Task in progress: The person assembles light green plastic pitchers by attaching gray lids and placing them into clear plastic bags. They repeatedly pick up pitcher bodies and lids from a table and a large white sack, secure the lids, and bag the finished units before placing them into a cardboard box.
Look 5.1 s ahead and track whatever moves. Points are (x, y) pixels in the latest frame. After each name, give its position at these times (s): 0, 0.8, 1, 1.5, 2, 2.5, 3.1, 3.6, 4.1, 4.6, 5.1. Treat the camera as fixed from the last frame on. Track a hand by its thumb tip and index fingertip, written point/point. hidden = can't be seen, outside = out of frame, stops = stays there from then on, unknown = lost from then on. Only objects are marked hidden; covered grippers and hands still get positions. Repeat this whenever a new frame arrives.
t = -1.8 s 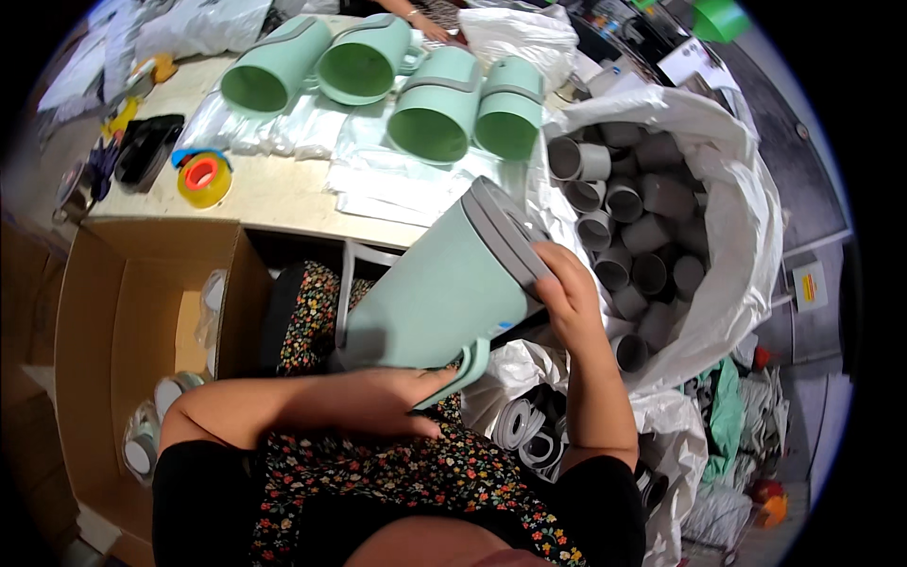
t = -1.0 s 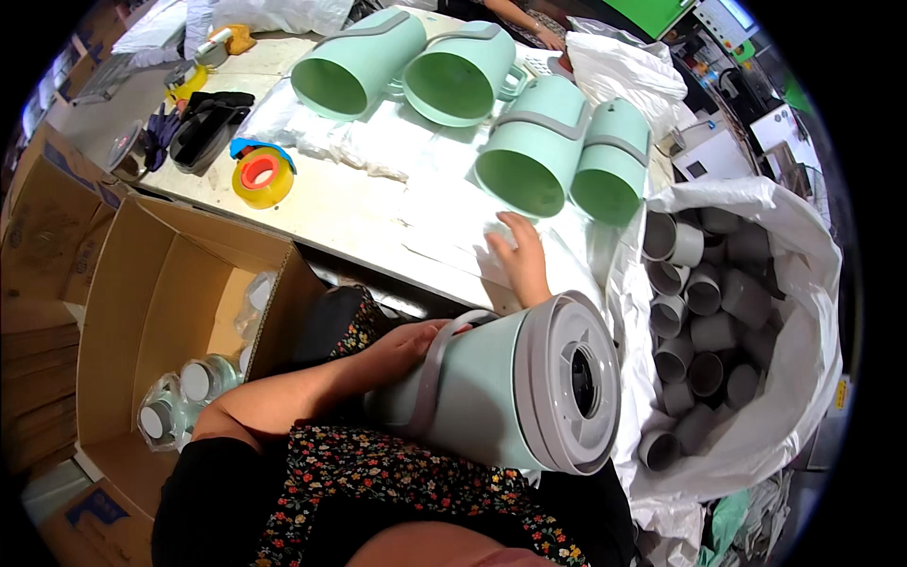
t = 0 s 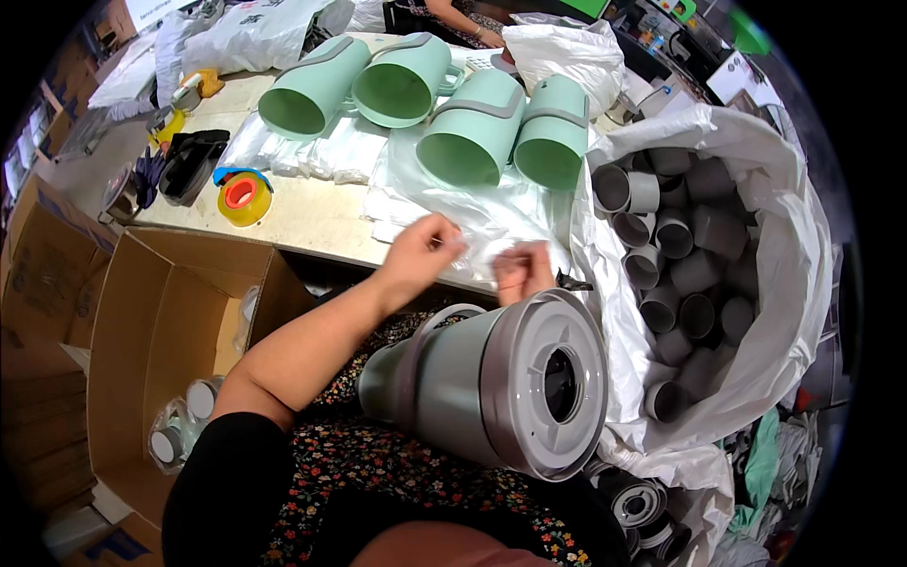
light green pitcher: (461, 380) (428, 270) (383, 276) (170, 350) (161, 436) (161, 429) (172, 420) hidden hidden hidden hidden
light green pitcher: (472, 128) (472, 128) (472, 128) (472, 128) (472, 128) (472, 128) (472, 128) (502, 282) (452, 356) (327, 218) (475, 295)
gray round threaded lid: (547, 384) (465, 168) hidden hidden hidden hidden hidden hidden hidden hidden (542, 441)
gray cup-shaped cap: (666, 401) (666, 401) (666, 401) (666, 401) (666, 401) (666, 401) (666, 401) (666, 401) (668, 375) (575, 428) (527, 427)
clear plastic bag: (482, 220) (426, 263) (375, 275) (175, 354) (163, 433) (165, 420) (170, 415) hidden hidden hidden hidden
left hand: (462, 248)/(448, 245) (367, 363)/(361, 327) (387, 312)/(377, 274) (145, 351)/(138, 340) (185, 406)/(185, 404) (185, 407)/(186, 405) (208, 391)/(208, 376) (303, 325)/(310, 297) (406, 314)/(408, 307) (290, 243)/(300, 241) (408, 302)/(402, 286)
right hand: (537, 242)/(524, 246) (412, 430)/(401, 414) (371, 418)/(351, 404) (393, 377)/(384, 361) (472, 403)/(467, 389) (475, 391)/(470, 378) (535, 160)/(499, 161) (560, 355)/(548, 347) (635, 368)/(647, 365) (525, 441)/(513, 360) (522, 453)/(540, 443)

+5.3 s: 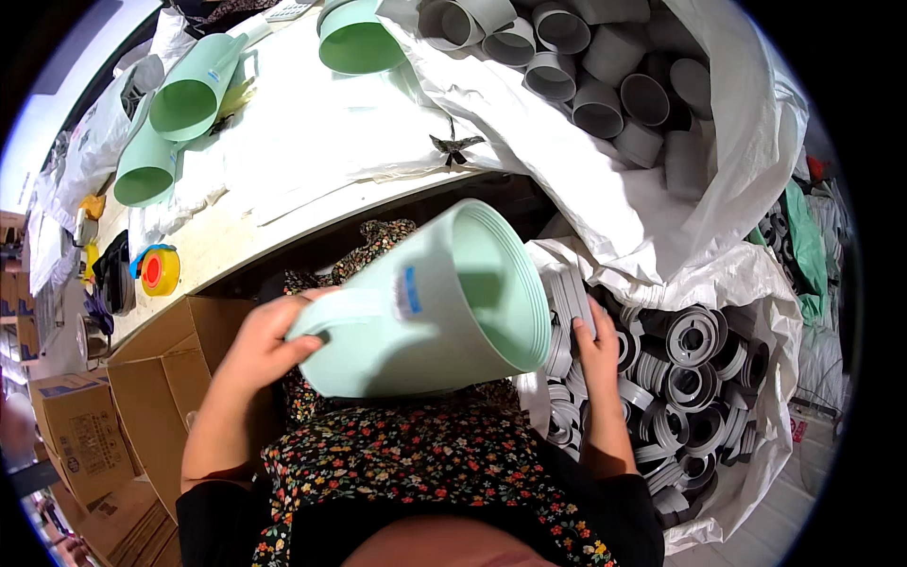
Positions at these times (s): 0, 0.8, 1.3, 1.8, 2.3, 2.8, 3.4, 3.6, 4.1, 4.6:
light green pitcher: (418, 309) (387, 302) (389, 292) (402, 291) (414, 291) (354, 274) (345, 280) (311, 298) (261, 331) (324, 295)
gray round threaded lid: (570, 305) (502, 224) (498, 223) (497, 210) (513, 213) (373, 154) (359, 161) (281, 188) (345, 235) (397, 216)
gray cup-shaped cap: (368, 367) (277, 387) (284, 383) (297, 383) hidden hidden hidden hidden hidden hidden
left hand: (325, 343)/(316, 320) (338, 325)/(335, 286) (347, 319)/(344, 295) (349, 315)/(348, 290) (371, 339)/(360, 324) (346, 358)/(339, 321) (365, 366)/(362, 334) (435, 380)/(428, 331) (234, 274)/(258, 238) (267, 274)/(322, 235)
right hand: (577, 322)/(586, 300) (538, 307)/(541, 225) (544, 305)/(533, 230) (531, 274)/(532, 207) (539, 260)/(539, 210) (426, 166)/(421, 150) (403, 167)/(413, 155) (294, 208)/(322, 184) (409, 351)/(395, 256) (321, 156)/(320, 142)

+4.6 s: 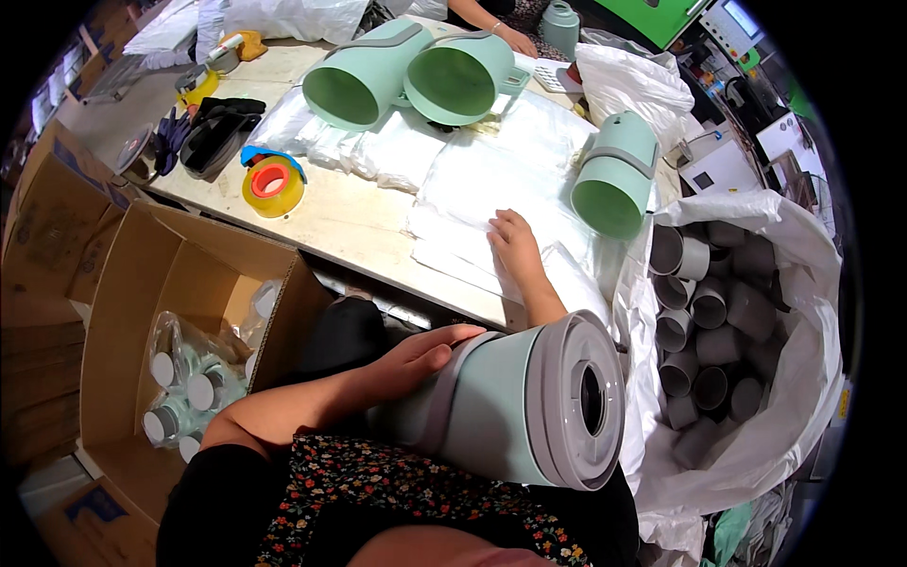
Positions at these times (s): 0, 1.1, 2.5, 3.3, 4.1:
light green pitcher: (482, 404) (474, 399) (464, 313) (266, 341) hidden
gray round threaded lid: (578, 400) (575, 392) (524, 225) hidden hidden
clear plastic bag: (489, 206) (490, 209) (451, 325) (248, 331) hidden
left hand: (453, 352)/(488, 337) (450, 345)/(476, 330) (434, 433)/(438, 385) (226, 317)/(226, 310) (213, 334)/(215, 324)
right hand: (487, 233)/(494, 220) (513, 210)/(510, 222) (404, 436)/(389, 418) (429, 406)/(424, 391) (628, 182)/(617, 172)

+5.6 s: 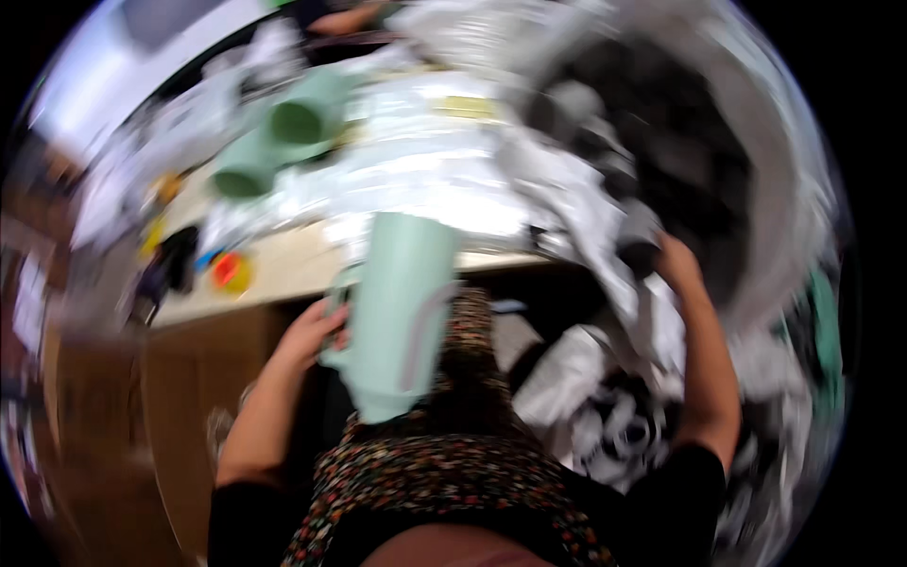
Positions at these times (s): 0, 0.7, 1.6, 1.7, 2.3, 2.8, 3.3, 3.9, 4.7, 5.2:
light green pitcher: (397, 315) (403, 292) (403, 292) (403, 292) (403, 292) (378, 304) (404, 283) (443, 317) (478, 348) (469, 348)
gray round threaded lid: hidden hidden hidden hidden hidden hidden hidden (663, 419) (545, 306) (554, 310)
gray cup-shaped cap: (639, 238) (424, 410) (379, 414) (384, 417) (408, 389) (511, 407) (442, 412) hidden hidden (349, 399)
left hand: (348, 310)/(353, 311) (392, 411)/(414, 364) (371, 411)/(383, 358) (380, 423)/(393, 371) (368, 399)/(368, 382) (308, 303)/(319, 302) (309, 311)/(311, 299) (368, 340)/(368, 313) (397, 394)/(404, 349) (404, 372)/(411, 335)
right hand: (660, 255)/(653, 234) (457, 373)/(430, 353) (463, 423)/(455, 379) (444, 444)/(427, 436) (432, 422)/(443, 331) (507, 426)/(547, 365) (499, 398)/(505, 365) (651, 427)/(646, 423) (555, 377)/(574, 319) (564, 375)/(573, 324)

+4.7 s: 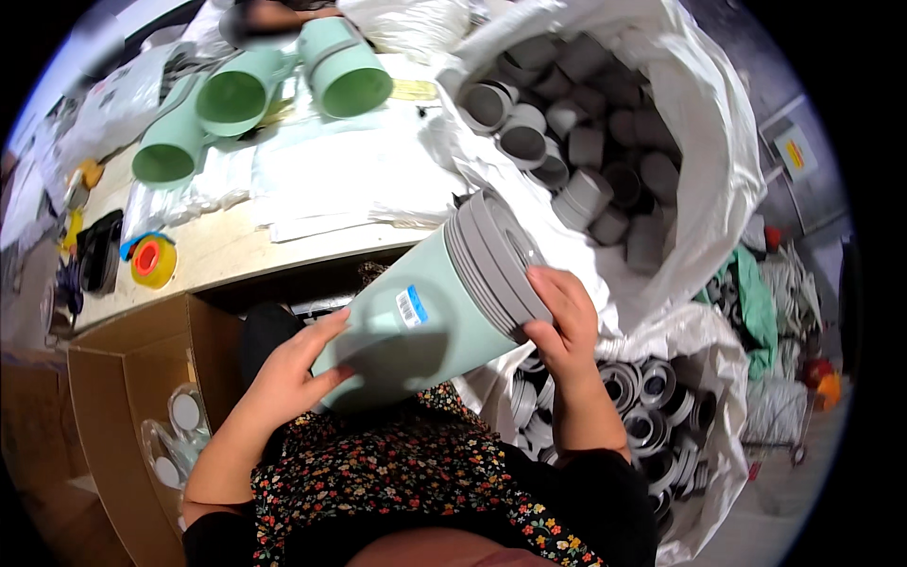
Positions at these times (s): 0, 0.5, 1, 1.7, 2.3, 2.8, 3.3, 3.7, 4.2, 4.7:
light green pitcher: (422, 319) (412, 321) (426, 336) (417, 323) (401, 317) (394, 299) (394, 305) (383, 319) (374, 305) (395, 324)
gray round threaded lid: (502, 264) (513, 270) (518, 297) (494, 265) (471, 252) (455, 216) (471, 223) (463, 264) (451, 252) (479, 275)
gray cup-shaped cap: hidden (297, 389) (330, 406) (363, 419) (344, 410) (347, 415) (278, 403) hidden hidden hidden
clear plastic bag: hidden hidden hidden hidden hidden hidden hidden (280, 176) (309, 173) (305, 172)
left hand: (349, 378)/(350, 328) (353, 352)/(355, 312) (366, 366)/(365, 330) (343, 305)/(343, 285) (333, 311)/(336, 292) (333, 310)/(331, 289) (284, 290)/(283, 272) (288, 290)/(346, 259) (277, 286)/(324, 257) (306, 300)/(335, 269)
right hand: (520, 330)/(531, 274) (527, 327)/(529, 279) (520, 201)/(478, 212) (516, 230)/(475, 174) (590, 177)/(554, 162) (502, 243)/(483, 209) (530, 231)/(486, 238) (463, 149)/(441, 171) (342, 172)/(341, 164) (368, 172)/(364, 191)

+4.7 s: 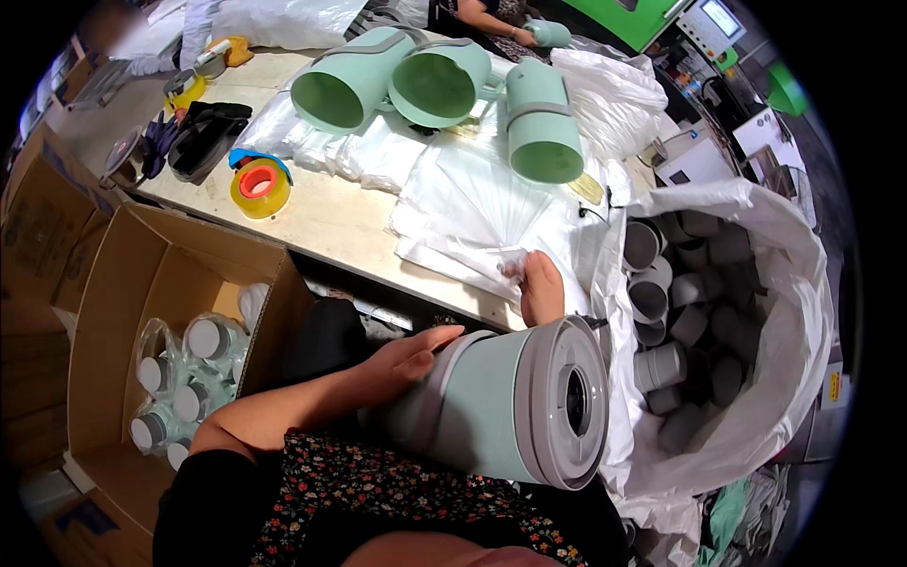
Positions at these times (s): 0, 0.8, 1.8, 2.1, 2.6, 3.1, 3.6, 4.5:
light green pitcher: (479, 404) (489, 423) (152, 348) (171, 329) (163, 392) (172, 374) hidden hidden
light green pitcher: (541, 120) (541, 120) (541, 120) (541, 120) (541, 120) (561, 170) (525, 422) (346, 263)
gray round threaded lid: (565, 403) (536, 422) hidden hidden hidden hidden hidden hidden
gray cup-shaped cap: hidden hidden (167, 471) (117, 370) (141, 401) (156, 376) hidden hidden
clear plastic bag: (489, 227) (532, 387) (163, 358) (175, 327) (165, 388) (171, 368) hidden hidden
left hand: (436, 357)/(462, 331) (405, 369)/(413, 376) (97, 349)/(92, 334) (172, 311)/(170, 305) (191, 377)/(194, 368) (220, 341)/(222, 324) (478, 373)/(480, 349) (324, 301)/(348, 290)
right hand: (530, 254)/(515, 267) (563, 408)/(575, 393) (401, 388)/(393, 369) (402, 404)/(397, 389) (514, 294)/(505, 290) (609, 203)/(602, 196) (621, 422)/(612, 417) (531, 424)/(533, 405)

